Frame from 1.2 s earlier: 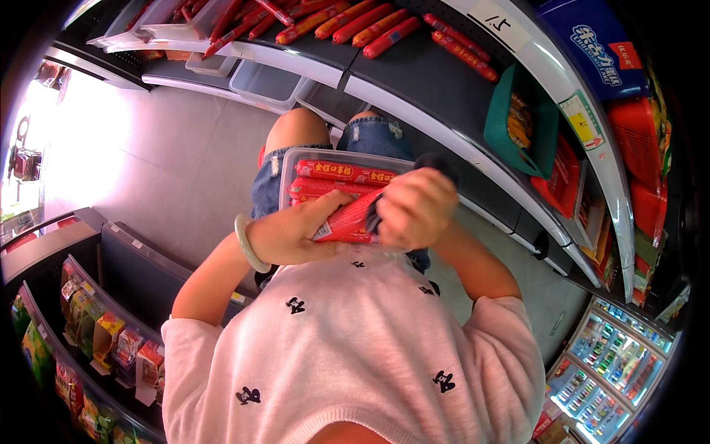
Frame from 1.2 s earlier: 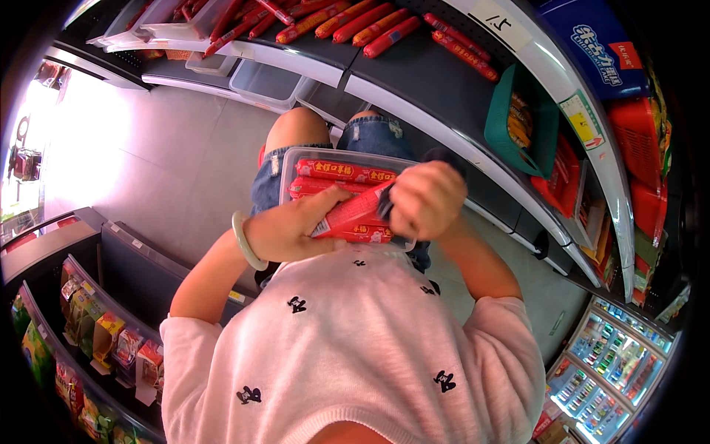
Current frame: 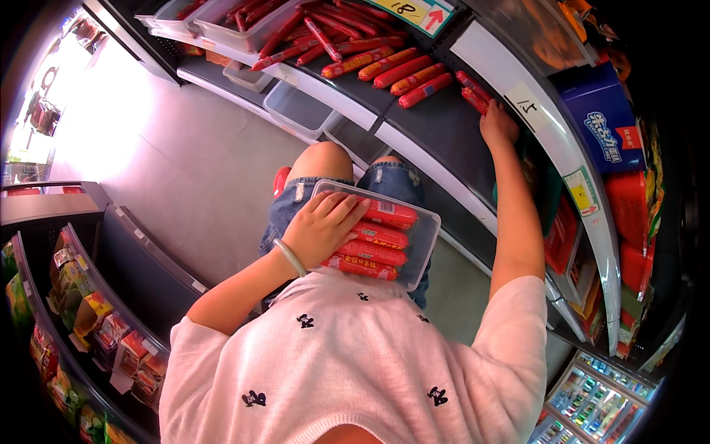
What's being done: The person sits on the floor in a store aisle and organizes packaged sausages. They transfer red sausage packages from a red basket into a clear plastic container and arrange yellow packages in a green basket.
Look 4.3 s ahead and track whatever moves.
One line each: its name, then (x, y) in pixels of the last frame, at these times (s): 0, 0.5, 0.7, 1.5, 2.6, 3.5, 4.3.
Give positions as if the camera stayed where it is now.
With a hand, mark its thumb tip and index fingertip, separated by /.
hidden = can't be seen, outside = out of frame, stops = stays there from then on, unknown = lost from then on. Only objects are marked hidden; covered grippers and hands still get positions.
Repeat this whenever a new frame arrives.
clear plastic container of red sausages: (372, 235) (359, 240) (337, 249) (308, 254) (233, 135) (442, 126) (456, 142)
red packaged sausage: (377, 210) (357, 210) (331, 220) (296, 225) (203, 105) (452, 102) (468, 120)
dark wiping cloth: hidden (449, 174) (414, 192) hidden (328, 336) (454, 321) (477, 274)
empty clear plastic container: (357, 139) (357, 139) (357, 139) (414, 186) (380, 259) (377, 247) (377, 247)
left hand: (353, 234)/(369, 203) (309, 225)/(300, 202) (280, 243)/(273, 220) (249, 263)/(248, 240) (144, 171)/(167, 158) (411, 81)/(400, 89) (425, 151)/(456, 116)
right hand: (488, 111)/(497, 103) (455, 160)/(453, 158) (411, 188)/(410, 184) (400, 222)/(407, 216) (301, 313)/(321, 307) (459, 298)/(461, 288) (489, 244)/(479, 239)

